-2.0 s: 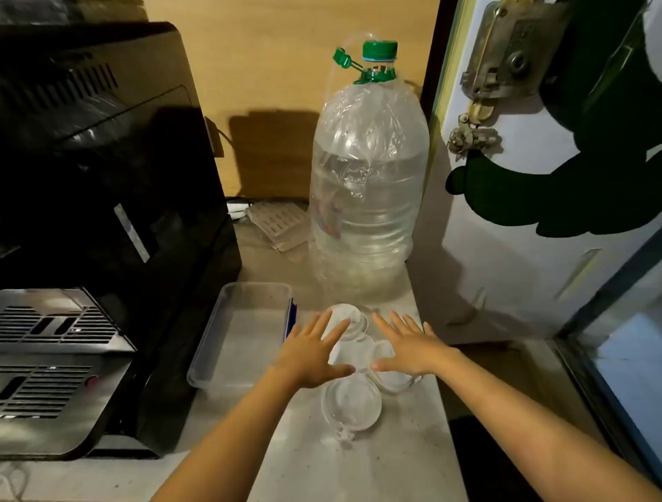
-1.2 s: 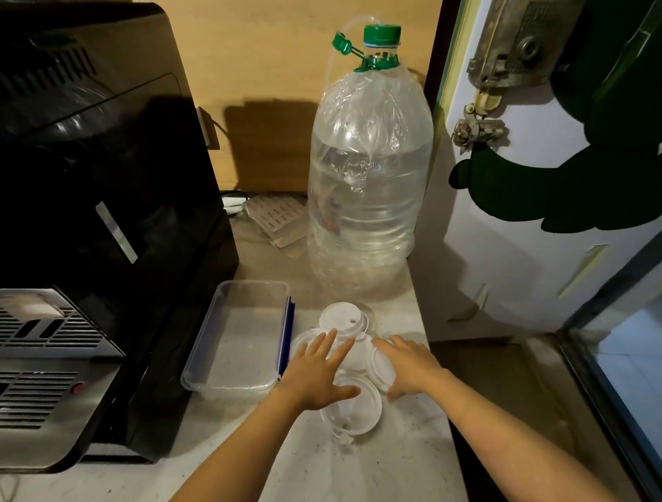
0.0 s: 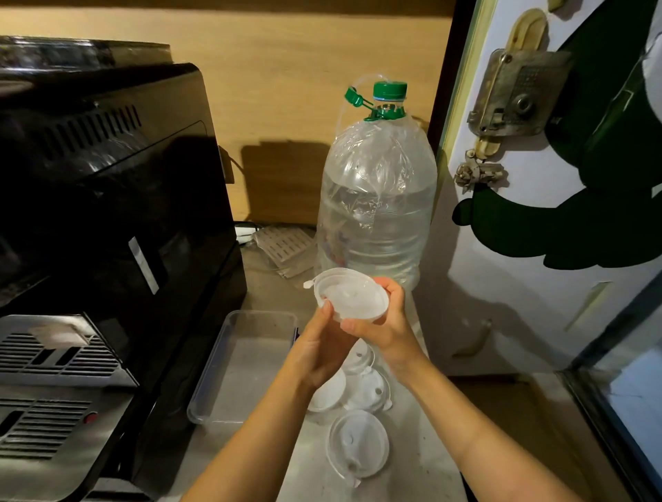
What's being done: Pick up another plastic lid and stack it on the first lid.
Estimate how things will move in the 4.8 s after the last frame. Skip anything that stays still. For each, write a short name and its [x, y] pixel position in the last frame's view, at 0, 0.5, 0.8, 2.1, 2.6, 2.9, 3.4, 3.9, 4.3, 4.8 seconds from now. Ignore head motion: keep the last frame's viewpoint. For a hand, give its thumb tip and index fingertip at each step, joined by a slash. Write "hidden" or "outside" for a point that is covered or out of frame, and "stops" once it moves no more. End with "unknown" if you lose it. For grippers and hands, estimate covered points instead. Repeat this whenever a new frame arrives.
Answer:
white plastic cup lid: [351, 294] [319, 296] [287, 300] [280, 306] [305, 298] [308, 298] [304, 298] [307, 300] [304, 299] [286, 301]
white plastic cup lid: [327, 389] [327, 389] [327, 389] [344, 321] [328, 271] [313, 285] [310, 293] [313, 298] [309, 296] [287, 299]
left hand: [346, 297]/[371, 287] [314, 299]/[345, 284] [280, 302]/[303, 281] [276, 312]/[299, 290] [307, 302]/[327, 274] [307, 305]/[324, 270] [321, 311]/[330, 276] [328, 316]/[326, 276] [321, 326]/[319, 269] [302, 326]/[300, 281]
right hand: [344, 331]/[366, 282] [304, 354]/[344, 275] [319, 344]/[343, 275] [354, 353]/[345, 293] [302, 284]/[327, 242] [284, 289]/[315, 245] [278, 294]/[309, 251] [282, 300]/[305, 258] [286, 310]/[301, 260] [321, 289]/[332, 272]

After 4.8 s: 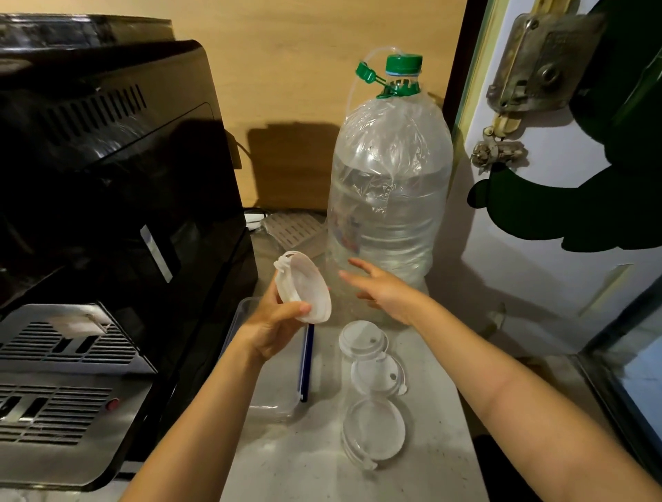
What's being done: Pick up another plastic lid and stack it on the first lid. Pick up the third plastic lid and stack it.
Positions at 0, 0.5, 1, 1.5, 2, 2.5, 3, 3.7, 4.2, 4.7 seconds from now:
white plastic cup lid: [301, 289] [282, 284] [282, 285] [300, 286] [334, 282] [337, 278] [330, 272] [329, 286] [320, 287] [313, 292]
white plastic cup lid: [305, 287] [285, 279] [286, 279] [304, 281] [340, 277] [341, 275] [334, 269] [333, 283] [323, 284] [315, 289]
white plastic cup lid: [363, 340] [356, 338] [355, 336] [362, 261] [377, 223] [355, 259] [340, 265] [338, 281] [327, 283] [319, 288]
left hand: [319, 314]/[314, 267] [296, 301]/[296, 262] [296, 302]/[296, 264] [312, 296]/[312, 264] [341, 287]/[345, 259] [339, 280]/[355, 249] [336, 281]/[349, 251] [338, 297]/[351, 265] [329, 294]/[339, 267] [319, 304]/[329, 272]
right hand: [335, 276]/[346, 258] [333, 347]/[353, 314] [339, 347]/[351, 322] [343, 265]/[355, 235] [371, 238]/[400, 203] [353, 284]/[372, 254] [338, 301]/[340, 241] [339, 318]/[338, 243] [342, 322]/[347, 248] [350, 381]/[371, 331]

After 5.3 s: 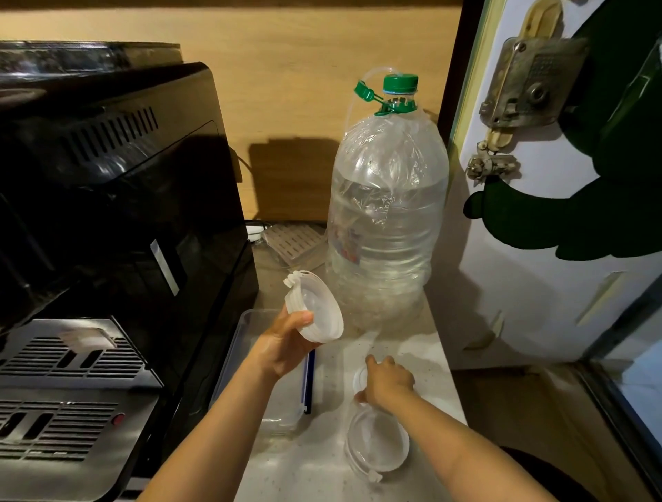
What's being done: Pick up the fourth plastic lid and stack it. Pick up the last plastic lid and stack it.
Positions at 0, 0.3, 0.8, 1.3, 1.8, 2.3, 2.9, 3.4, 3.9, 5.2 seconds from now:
white plastic cup lid: [310, 308] [304, 311] [302, 311] [314, 310] [323, 306] hidden hidden hidden hidden hidden
white plastic cup lid: [313, 306] [307, 308] [305, 309] [317, 308] [326, 304] hidden hidden hidden hidden hidden
white plastic cup lid: [317, 305] [311, 307] [308, 308] [321, 307] [331, 303] hidden hidden hidden hidden hidden
white plastic cup lid: [369, 384] [369, 382] [372, 332] [371, 256] [368, 252] [346, 278] [334, 298] [328, 307] [320, 316] [319, 368]
white plastic cup lid: [378, 441] [378, 441] [378, 441] [378, 441] [378, 441] [378, 441] [378, 441] [378, 441] [378, 441] [381, 381]
left hand: [317, 323]/[326, 288] [310, 325]/[321, 290] [307, 323]/[318, 291] [322, 317]/[328, 289] [327, 316]/[340, 290] [325, 304]/[348, 276] [314, 292]/[345, 278] [331, 302]/[345, 286] [320, 322]/[331, 304] [316, 372]/[327, 338]
right hand: [357, 395]/[373, 358] [354, 394]/[370, 359] [360, 346]/[373, 304] [360, 270]/[372, 213] [365, 265]/[389, 235] [341, 310]/[365, 264] [332, 342]/[325, 264] [336, 348]/[310, 274] [343, 359]/[332, 278] [401, 407]/[355, 343]

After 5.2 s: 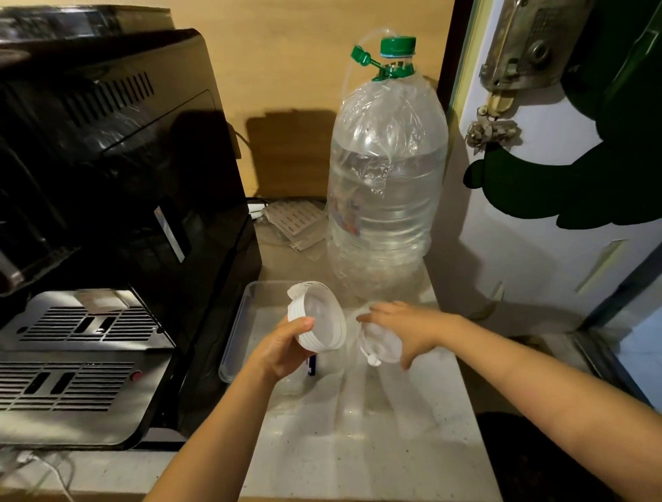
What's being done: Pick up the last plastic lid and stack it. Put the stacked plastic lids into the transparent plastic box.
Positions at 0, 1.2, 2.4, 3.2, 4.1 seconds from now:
white plastic cup lid: [319, 317] [309, 259] [274, 259] hidden hidden
white plastic cup lid: [381, 341] [314, 250] [270, 253] [272, 317] [275, 320]
left hand: [317, 328]/[329, 302] [320, 269]/[331, 238] [302, 283]/[279, 241] [292, 336]/[254, 298] [300, 344]/[265, 309]
right hand: [400, 366]/[356, 309] [297, 264]/[314, 227] [274, 268]/[269, 236] [280, 338]/[270, 316] [285, 330]/[286, 320]

